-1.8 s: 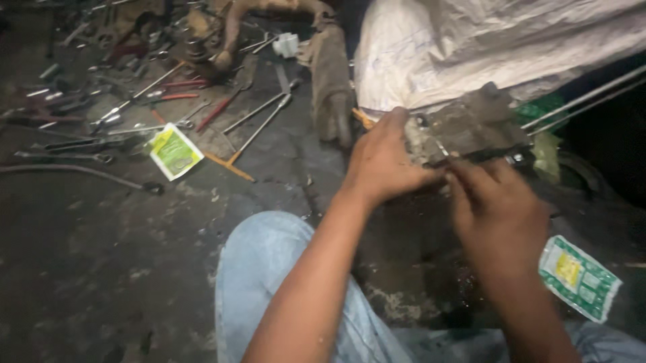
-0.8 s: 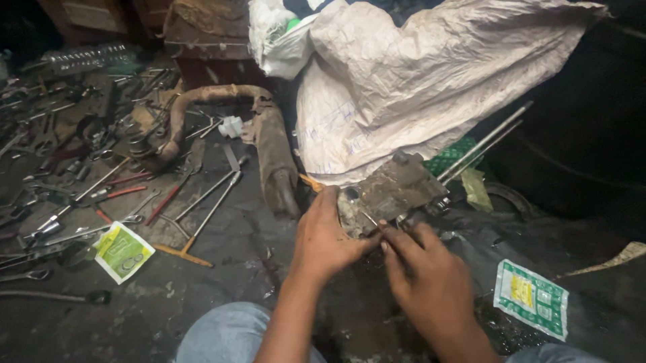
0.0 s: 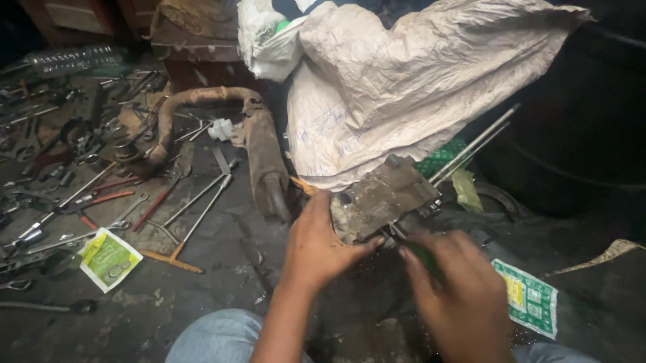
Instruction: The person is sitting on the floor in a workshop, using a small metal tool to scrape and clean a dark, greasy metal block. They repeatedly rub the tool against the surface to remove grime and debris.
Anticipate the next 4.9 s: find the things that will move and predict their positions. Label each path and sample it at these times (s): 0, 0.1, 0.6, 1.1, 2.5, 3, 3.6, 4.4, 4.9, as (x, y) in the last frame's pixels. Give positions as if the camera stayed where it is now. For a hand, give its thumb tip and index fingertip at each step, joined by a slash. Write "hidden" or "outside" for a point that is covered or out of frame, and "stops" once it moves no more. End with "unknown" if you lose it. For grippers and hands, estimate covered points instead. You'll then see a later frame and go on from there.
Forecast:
greasy metal engine casing with long studs: (384, 202) (383, 201) (389, 203) (395, 215) (406, 238) (419, 253) (419, 242) (406, 233) (403, 234)
small green-handled screwdriver: (414, 248) (413, 251) (381, 241) (401, 263) (402, 288) (463, 255) (433, 267) (416, 272) (442, 286)
left hand: (378, 241)/(329, 190) (376, 241)/(331, 192) (374, 250)/(334, 190) (384, 261)/(345, 195) (380, 281)/(361, 208) (384, 293)/(378, 219) (385, 286)/(375, 211) (380, 281)/(358, 208) (374, 281)/(356, 207)
right hand: (408, 258)/(417, 237) (408, 261)/(417, 244) (377, 248)/(388, 245) (411, 276)/(417, 271) (379, 282)/(389, 276) (445, 262)/(445, 249) (415, 265)/(424, 260) (402, 274)/(417, 277) (440, 288)/(447, 300)

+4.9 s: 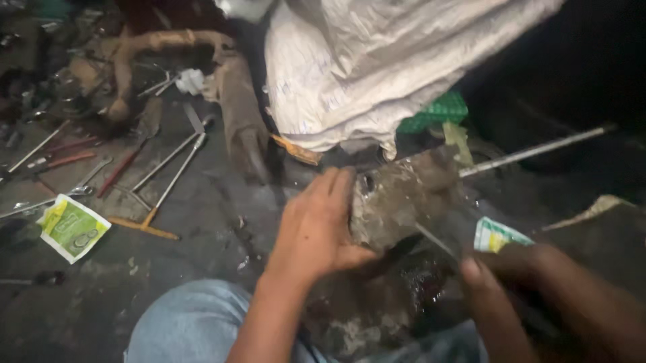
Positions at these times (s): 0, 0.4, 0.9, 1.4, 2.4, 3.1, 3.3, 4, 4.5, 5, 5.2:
greasy metal engine casing with long studs: (406, 202) (403, 197) (400, 194) (396, 185) (385, 178) (415, 214) (420, 219) (430, 231) (424, 228) (422, 222) (416, 226)
small green-handled screwdriver: (454, 256) (458, 239) (421, 243) (388, 229) (468, 207) (505, 221) (517, 236) (536, 234) (473, 231) (511, 231) (467, 216)
left hand: (373, 251)/(355, 173) (371, 248)/(344, 173) (374, 247)/(342, 169) (375, 238)/(337, 168) (370, 229)/(329, 170) (380, 259)/(368, 188) (384, 259)/(373, 190) (388, 265)/(387, 199) (388, 259)/(384, 199) (381, 266)/(385, 197) (382, 262)/(388, 197)
right hand: (453, 258)/(459, 270) (444, 229)/(449, 234) (408, 241)/(415, 243) (380, 232)/(387, 225) (454, 210)/(455, 190) (535, 222)/(541, 209) (474, 212)/(480, 212) (537, 220)/(523, 236) (447, 212)/(447, 225) (480, 217)/(471, 228) (440, 198)/(443, 211)

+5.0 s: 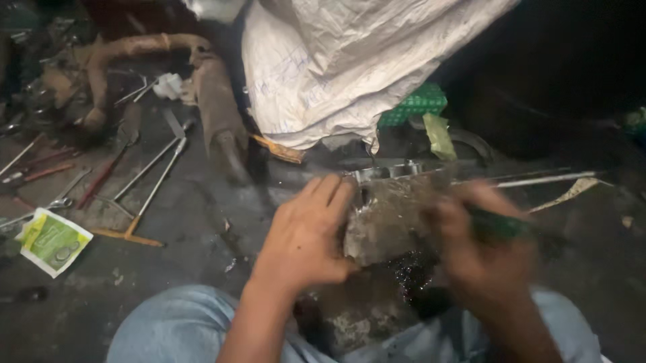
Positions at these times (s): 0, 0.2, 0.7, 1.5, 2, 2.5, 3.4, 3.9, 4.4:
greasy metal engine casing with long studs: (392, 217) (387, 221) (387, 210) (363, 188) (355, 178) (347, 180) (347, 160) (396, 147) (390, 151)
small green-handled screwdriver: (474, 220) (437, 208) (444, 205) (439, 199) (436, 199) (388, 184) (422, 161) (432, 143) (451, 137)
left hand: (355, 262)/(354, 194) (356, 259)/(357, 194) (356, 252)/(338, 180) (340, 240)/(307, 173) (338, 234)/(291, 160) (334, 230)/(298, 159) (362, 197)/(301, 155) (425, 152)/(374, 113) (408, 175)/(368, 108)
right hand: (445, 208)/(438, 219) (410, 193)/(414, 205) (417, 195)/(418, 205) (423, 201)/(419, 196) (425, 194)/(422, 187) (380, 188)/(385, 177) (419, 169)/(420, 163) (436, 155)/(429, 141) (444, 140)/(440, 127)

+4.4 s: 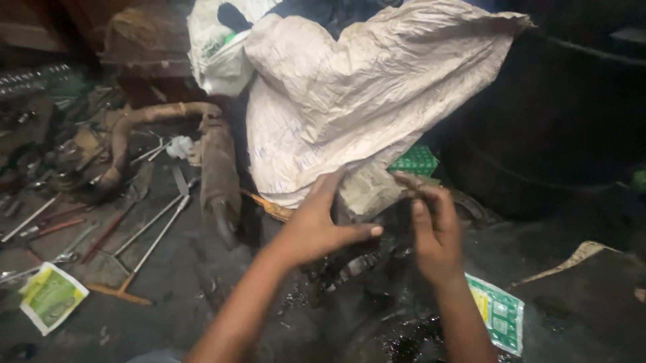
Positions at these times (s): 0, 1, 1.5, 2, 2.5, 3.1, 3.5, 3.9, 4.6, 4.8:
greasy metal engine casing with long studs: (365, 207) (355, 204) (355, 204) (360, 195) stops
small green-handled screwdriver: (422, 198) (441, 206) (451, 214) (429, 211) (428, 209) (417, 209) (422, 206) (401, 224) (406, 220) (398, 226)
left hand: (379, 236)/(346, 165) (287, 160)/(318, 156) (208, 148)/(288, 127) (353, 212)/(336, 165) (362, 221)/(335, 162) (361, 221)/(332, 164) stops
right hand: (414, 200)/(411, 187) (450, 225)/(452, 198) (458, 221)/(458, 210) (438, 222)/(435, 202) (437, 225)/(433, 211) (426, 231)/(423, 215) (429, 229)/(426, 215) (418, 251)/(409, 228) (424, 242)/(419, 224) (415, 252)/(409, 233)

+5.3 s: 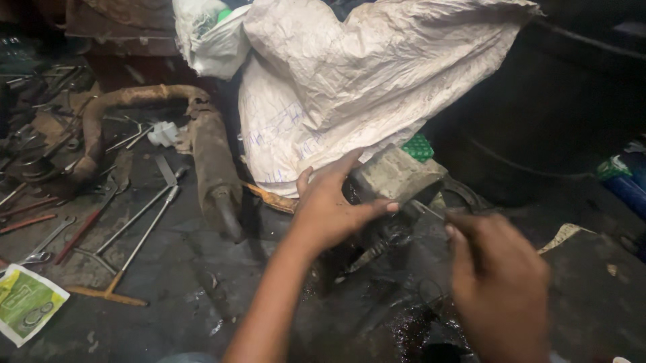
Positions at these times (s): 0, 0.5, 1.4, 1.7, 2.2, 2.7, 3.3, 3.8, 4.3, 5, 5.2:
greasy metal engine casing with long studs: (390, 190) (393, 189) (403, 196) (409, 197) (405, 196) (405, 199) (411, 203) (414, 201) (419, 204) stops
small green-handled screwdriver: (440, 218) (432, 216) (500, 204) (483, 180) (471, 169) (466, 161) (504, 156) (465, 167) (481, 135) (456, 154) (482, 126)
left hand: (394, 213)/(357, 149) (395, 212)/(356, 150) (406, 220)/(369, 150) (406, 224)/(371, 153) (407, 224)/(370, 152) (410, 227)/(375, 155) (410, 228)/(379, 155) (415, 227)/(382, 153) (417, 233)/(387, 158) (425, 242)/(398, 161) (421, 245)/(394, 164)
right hand: (451, 236)/(451, 225) (439, 235)/(437, 225) (502, 190)/(495, 200) (552, 115)/(525, 129) (512, 93)/(494, 90) (541, 80)/(509, 129) outside/(585, 110) (534, 72)/(498, 112) (629, 44)/(559, 79) (526, 60)/(492, 103) (586, 24)/(549, 58)

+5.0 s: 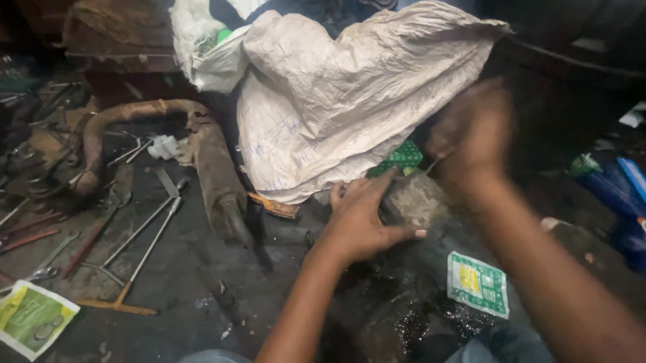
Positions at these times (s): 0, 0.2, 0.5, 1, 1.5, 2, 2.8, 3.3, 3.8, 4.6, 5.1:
greasy metal engine casing with long studs: (414, 209) (411, 208) (410, 207) (401, 198) (391, 196) (396, 197) (399, 198) (402, 200) (411, 202) (424, 201) (420, 216)
small green-handled screwdriver: (440, 159) (461, 135) (465, 148) (439, 186) (412, 181) (418, 189) (423, 188) (408, 191) (419, 214) hidden hidden
left hand: (419, 238)/(390, 168) (415, 241)/(386, 170) (411, 231)/(381, 167) (404, 220)/(373, 165) (409, 225)/(375, 169) (412, 223)/(377, 166) (416, 230)/(382, 170) (422, 234)/(385, 173) (417, 232)/(388, 173) (426, 248)/(407, 183) (431, 254)/(409, 189)
right hand: (493, 80)/(469, 115) (539, 52)/(512, 78) (534, 72)/(508, 101) (444, 191)/(448, 172) (418, 194)/(413, 177) (425, 205)/(419, 188) (439, 202)/(426, 182) (428, 206)/(412, 186) (440, 233)/(423, 212) (445, 255)/(427, 210) (437, 230)/(429, 210)

